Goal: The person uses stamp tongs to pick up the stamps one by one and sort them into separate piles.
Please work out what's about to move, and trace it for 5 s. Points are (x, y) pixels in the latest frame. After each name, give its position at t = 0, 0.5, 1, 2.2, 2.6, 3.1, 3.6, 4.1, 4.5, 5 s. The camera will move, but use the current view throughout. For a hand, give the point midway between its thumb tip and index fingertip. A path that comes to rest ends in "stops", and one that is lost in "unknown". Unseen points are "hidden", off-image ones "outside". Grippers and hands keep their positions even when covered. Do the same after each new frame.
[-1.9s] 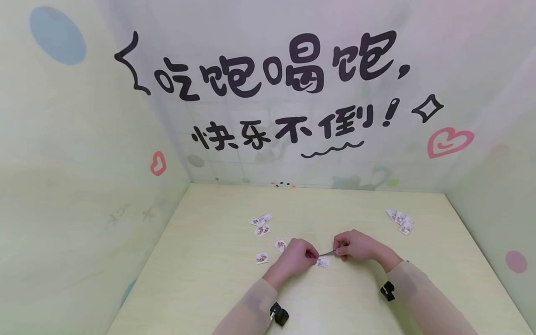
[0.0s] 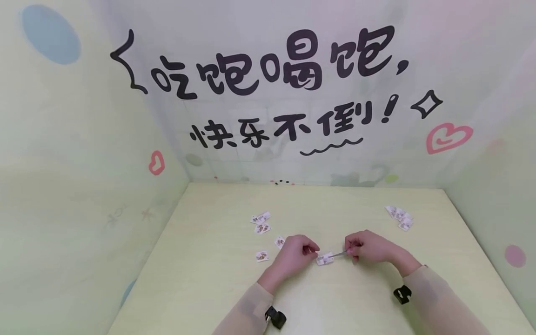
metal stamp tongs: (338, 255) (334, 256) (335, 255) (340, 255) (340, 255) (338, 259) (339, 259) (341, 259) (353, 250) (376, 237)
white stamp with purple print: (324, 260) (322, 266) (322, 266) (326, 256) (326, 256) (326, 256) (326, 256) (327, 254) (338, 245) (364, 230)
left hand: (309, 253) (312, 262) (312, 263) (315, 256) (316, 256) (315, 256) (315, 257) (314, 255) (295, 239) (256, 221)
right hand: (338, 253) (333, 250) (333, 253) (338, 257) (337, 256) (335, 260) (335, 259) (337, 259) (349, 254) (373, 242)

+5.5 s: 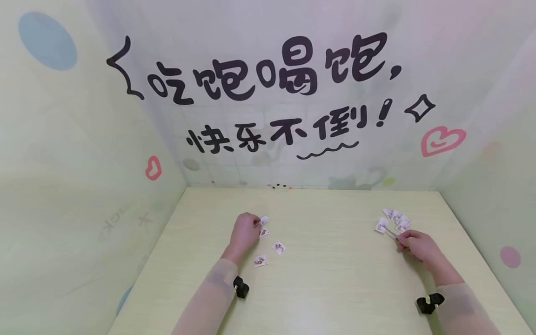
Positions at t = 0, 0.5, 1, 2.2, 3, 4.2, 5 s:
metal stamp tongs: (393, 234) (401, 234) (403, 234) (404, 234) hidden (286, 225) (276, 224)
white stamp with purple print: (382, 225) (391, 224) (393, 224) (394, 226) (393, 226) hidden hidden

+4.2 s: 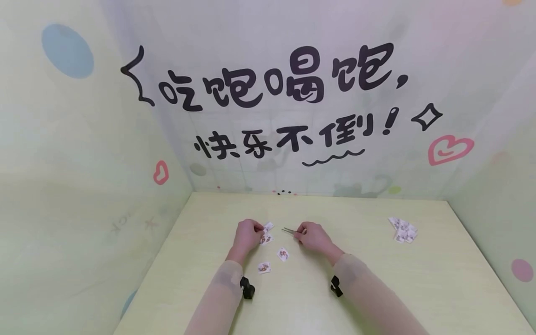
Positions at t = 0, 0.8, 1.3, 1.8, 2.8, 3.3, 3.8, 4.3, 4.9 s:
metal stamp tongs: (291, 231) (281, 229) (279, 230) (281, 230) (335, 259) (335, 259) (333, 265) stops
white stamp with purple print: (268, 226) (268, 228) (268, 227) (269, 227) (321, 262) stops
left hand: (255, 231) (255, 231) (255, 231) (257, 228) (309, 261) stops
right hand: (286, 235) (274, 234) (273, 234) (276, 233) (332, 258) (333, 259) (330, 267) stops

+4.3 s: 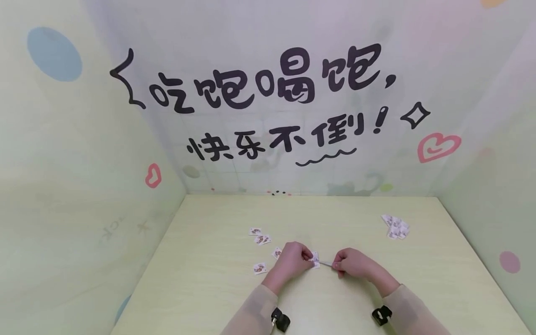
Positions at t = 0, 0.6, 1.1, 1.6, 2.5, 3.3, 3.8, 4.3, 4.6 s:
metal stamp tongs: (328, 265) (329, 265) (330, 265) (330, 264) (338, 257) (364, 248) (396, 240) (401, 238) (401, 238)
white stamp with purple print: (315, 261) (316, 259) (316, 259) (316, 258) (326, 252) (352, 241) (385, 230) (389, 228) (390, 228)
left hand: (305, 261) (304, 260) (298, 257) (274, 253) stops
right hand: (324, 267) (325, 266) (326, 266) (326, 266) (336, 261) (361, 252) (391, 244) (394, 241) (394, 242)

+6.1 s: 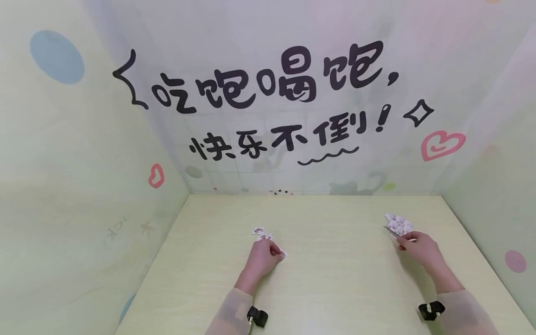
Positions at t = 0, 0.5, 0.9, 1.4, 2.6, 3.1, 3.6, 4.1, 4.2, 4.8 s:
metal stamp tongs: (394, 234) (343, 245) (304, 253) (295, 252) (304, 249) (312, 250) stops
white stamp with reddish-brown picture: (282, 254) (282, 254) (282, 254) (282, 254) (291, 247) (299, 247) stops
left hand: (273, 255) (272, 253) (272, 253) (271, 253) (279, 249) (289, 248) stops
right hand: (390, 239) (339, 249) (302, 256) (292, 255) (299, 253) (306, 254) stops

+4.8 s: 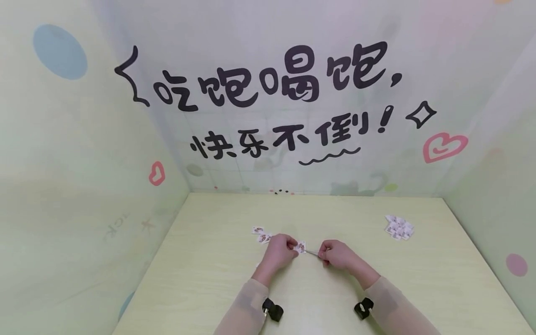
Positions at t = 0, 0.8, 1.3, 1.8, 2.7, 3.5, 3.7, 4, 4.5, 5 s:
metal stamp tongs: (313, 254) (315, 248) (316, 244) (321, 238) (327, 230) (332, 225) stops
white stamp with reddish-brown picture: (300, 248) (302, 243) (304, 236) (309, 232) (316, 225) (321, 218) stops
left hand: (289, 249) (286, 249) (272, 250) (257, 261) (254, 268) stops
right hand: (310, 255) (312, 251) (314, 245) (318, 241) (324, 234) (328, 229) stops

